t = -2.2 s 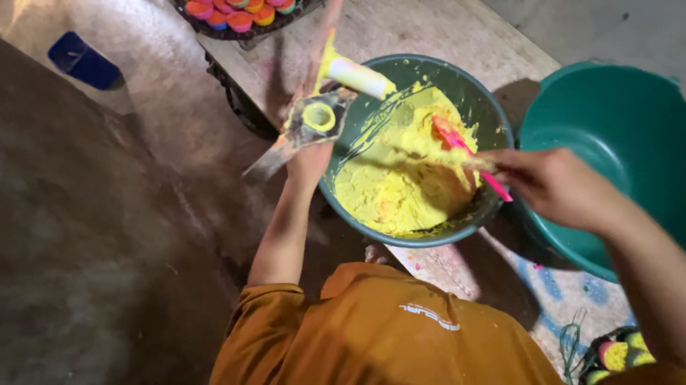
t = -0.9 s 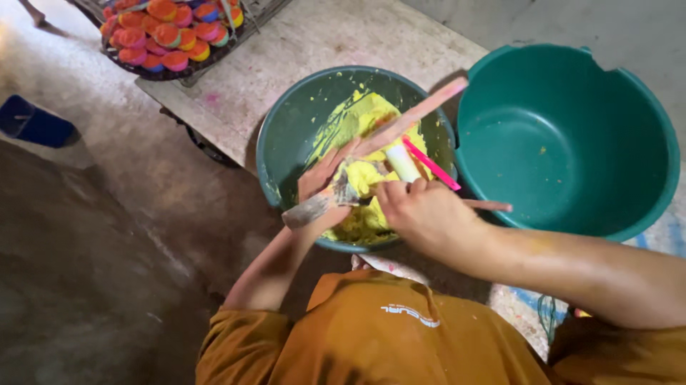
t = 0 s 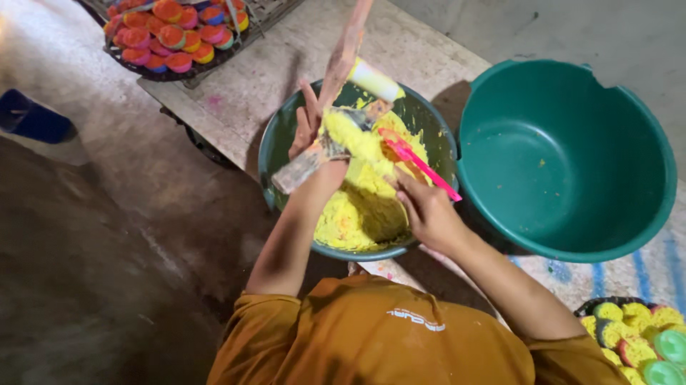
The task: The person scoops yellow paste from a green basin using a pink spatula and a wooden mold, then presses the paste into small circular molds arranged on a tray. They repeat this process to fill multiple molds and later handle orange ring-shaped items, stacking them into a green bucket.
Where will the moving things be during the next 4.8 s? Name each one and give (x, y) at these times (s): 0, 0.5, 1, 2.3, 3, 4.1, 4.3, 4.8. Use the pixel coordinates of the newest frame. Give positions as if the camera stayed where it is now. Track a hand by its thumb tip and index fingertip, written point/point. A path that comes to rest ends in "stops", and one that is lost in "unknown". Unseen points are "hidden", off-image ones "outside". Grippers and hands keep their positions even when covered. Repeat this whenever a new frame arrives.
wooden press half with brass cylinder: (334, 139) (351, 174) (349, 179) (318, 147) (398, 175) outside outside outside
wooden press half with white plunger: (341, 66) (396, 133) (403, 136) (338, 80) (493, 96) outside outside outside
flat wooden spatula: (388, 171) (442, 180) (469, 180) (392, 194) hidden (410, 198) stops
left hand: (344, 121)/(328, 84) (380, 184)/(378, 142) (375, 193)/(377, 153) (350, 155)/(332, 116) (425, 206)/(439, 202) outside outside outside
right hand: (398, 193)/(394, 169) (411, 195)/(407, 183) (424, 196)/(426, 188) (413, 210)/(402, 188) (557, 183)/(551, 122) outside outside outside

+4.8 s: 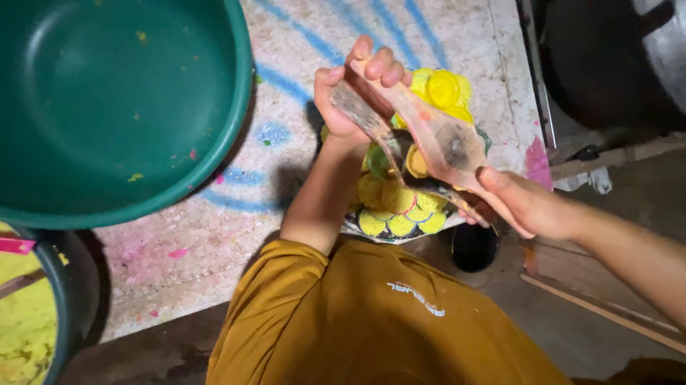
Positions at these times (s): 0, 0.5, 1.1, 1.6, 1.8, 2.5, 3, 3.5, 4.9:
wooden press half with brass cylinder: (397, 155) (374, 142) (386, 150) (408, 143) (413, 132) (444, 116) (380, 108) (366, 108) (403, 86)
wooden press half with white plunger: (448, 144) (422, 143) (428, 140) (451, 133) (460, 125) (493, 108) (410, 85) (390, 89) (432, 69)
left hand: (336, 72)/(359, 59) (316, 56)/(341, 54) (330, 54)/(355, 49) (345, 40)/(374, 37) (344, 28)/(401, 36) (400, 145)/(390, 84) (278, 19)/(318, 30) (268, 24)/(303, 39) (331, 24)/(359, 28)
right hand: (485, 172)/(459, 205) (453, 172)/(443, 196) (459, 169)/(454, 204) (475, 164)/(475, 201) (490, 159)/(476, 185) (517, 146)/(479, 171) (444, 101)/(459, 148) (420, 104)/(438, 137) (466, 90)/(470, 124)

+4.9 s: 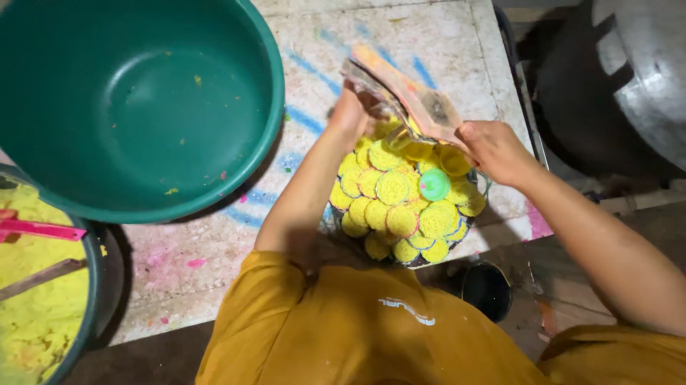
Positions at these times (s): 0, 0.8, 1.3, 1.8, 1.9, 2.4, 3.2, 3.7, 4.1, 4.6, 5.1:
wooden press half with brass cylinder: (407, 123) (446, 131) (391, 338) (213, 363) (32, 346) outside outside outside outside outside outside
wooden press half with white plunger: (432, 110) (472, 131) (423, 358) outside outside outside outside outside outside outside outside
flat wooden spatula: (32, 281) (32, 281) (32, 281) (32, 281) (32, 281) (32, 281) (12, 294) outside outside outside outside
left hand: (350, 74)/(373, 78) (409, 188)/(419, 145) (366, 373)/(390, 364) (184, 349)/(197, 335) (78, 363)/(86, 339) outside outside outside outside outside outside
right hand: (459, 125)/(465, 156) (495, 173)/(486, 188) (469, 378)/(459, 304) outside outside/(291, 341) outside (38, 284)/(25, 281) outside outside outside outside

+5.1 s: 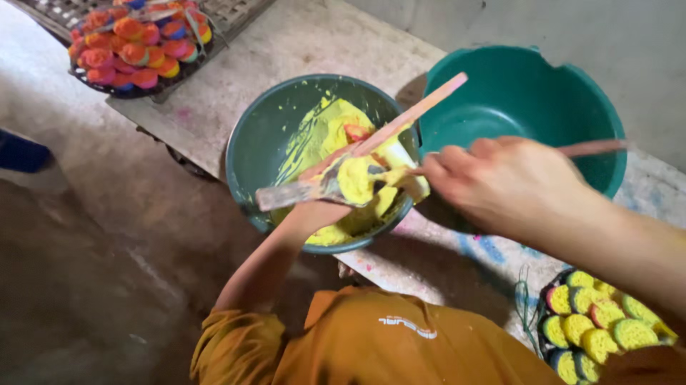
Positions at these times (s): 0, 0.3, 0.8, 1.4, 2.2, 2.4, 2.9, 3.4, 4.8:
wooden press half with brass cylinder: (348, 182) (343, 187) (338, 182) (300, 142) (384, 185) (512, 275) outside outside outside
wooden press half with white plunger: (388, 133) (371, 143) (361, 134) (304, 81) (443, 120) (666, 257) outside outside outside
flat wooden spatula: (493, 160) (478, 192) (472, 197) (378, 179) (400, 202) stops
left hand: (371, 185)/(370, 155) (369, 188)/(368, 166) (359, 180)/(352, 147) (325, 144)/(303, 103) (395, 220)/(410, 195) (517, 306)/(545, 288) outside outside outside
right hand: (466, 186)/(441, 166) (463, 208)/(432, 183) (447, 207)/(439, 195) (394, 197)/(382, 174) (483, 187)/(500, 118) outside outside outside outside

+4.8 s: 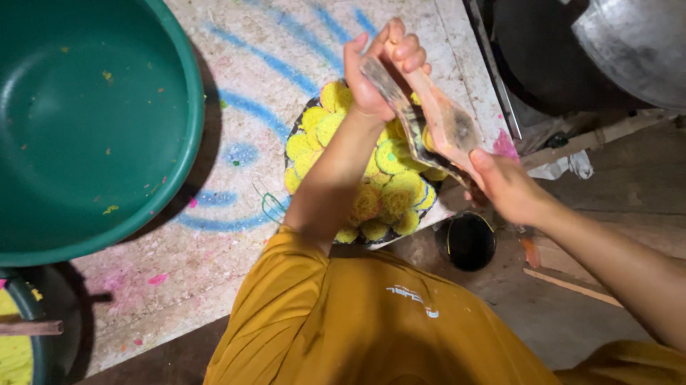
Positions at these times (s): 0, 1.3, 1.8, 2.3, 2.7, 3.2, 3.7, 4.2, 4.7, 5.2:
wooden press half with brass cylinder: (418, 134) (459, 106) (441, 111) (422, 105) (431, 100) (428, 96) (449, 97) (493, 88) (315, 289) outside
wooden press half with white plunger: (450, 128) (495, 104) (470, 92) (443, 88) (452, 82) (449, 82) (471, 86) (519, 85) (379, 314) outside
left hand: (363, 35)/(391, 42) (401, 140)/(402, 111) (385, 5)/(402, 21) (367, 11)/(374, 31) (375, 15)/(382, 33) (379, 3)/(383, 25) (419, 34)/(427, 37) (438, 115)/(421, 69) (385, 315)/(400, 284) outside
right hand: (477, 154)/(457, 174) (519, 137)/(486, 156) (505, 99)/(498, 154) (476, 99)/(475, 127) (484, 95)/(491, 127) (484, 95)/(487, 118) (508, 106)/(506, 138) (546, 114)/(515, 143) (428, 345)/(441, 282) outside

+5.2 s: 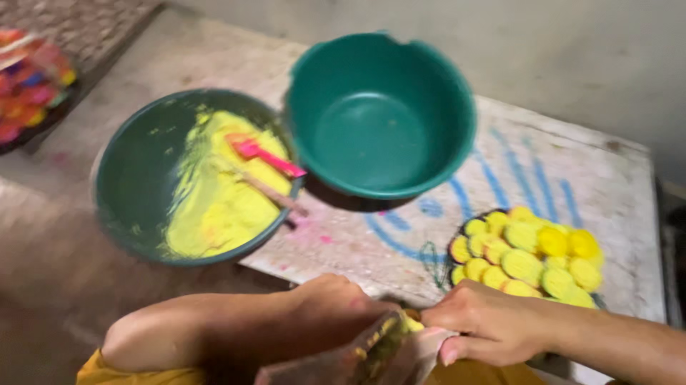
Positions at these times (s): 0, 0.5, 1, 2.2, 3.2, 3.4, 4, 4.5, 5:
wooden press half with brass cylinder: (381, 342) (203, 246) (122, 182) (155, 186) (161, 191) (152, 185) (124, 178) (115, 168) (133, 160)
wooden press half with white plunger: (418, 358) (280, 219) (114, 118) (168, 119) (158, 115) (150, 120) (108, 118) (95, 106) (106, 108)
flat wooden spatula: (259, 186) (259, 186) (247, 165) (245, 119) (187, 151) (211, 180) (245, 189) (241, 184) (223, 201)
left hand: (371, 329)/(390, 321) (205, 272)/(229, 258) (154, 179)/(127, 161) (169, 200)/(141, 154) (188, 181)/(164, 160) (182, 181)/(164, 160) (154, 173)/(130, 152) (148, 165)/(118, 144) (146, 151)/(103, 127)
right hand: (442, 361)/(452, 338) (301, 178)/(302, 172) (253, 172)/(251, 157) (227, 137)/(187, 127) (232, 181)/(173, 149) (242, 203)/(201, 175) (259, 197)/(260, 216) (248, 192)/(245, 211) (248, 205)/(236, 194)

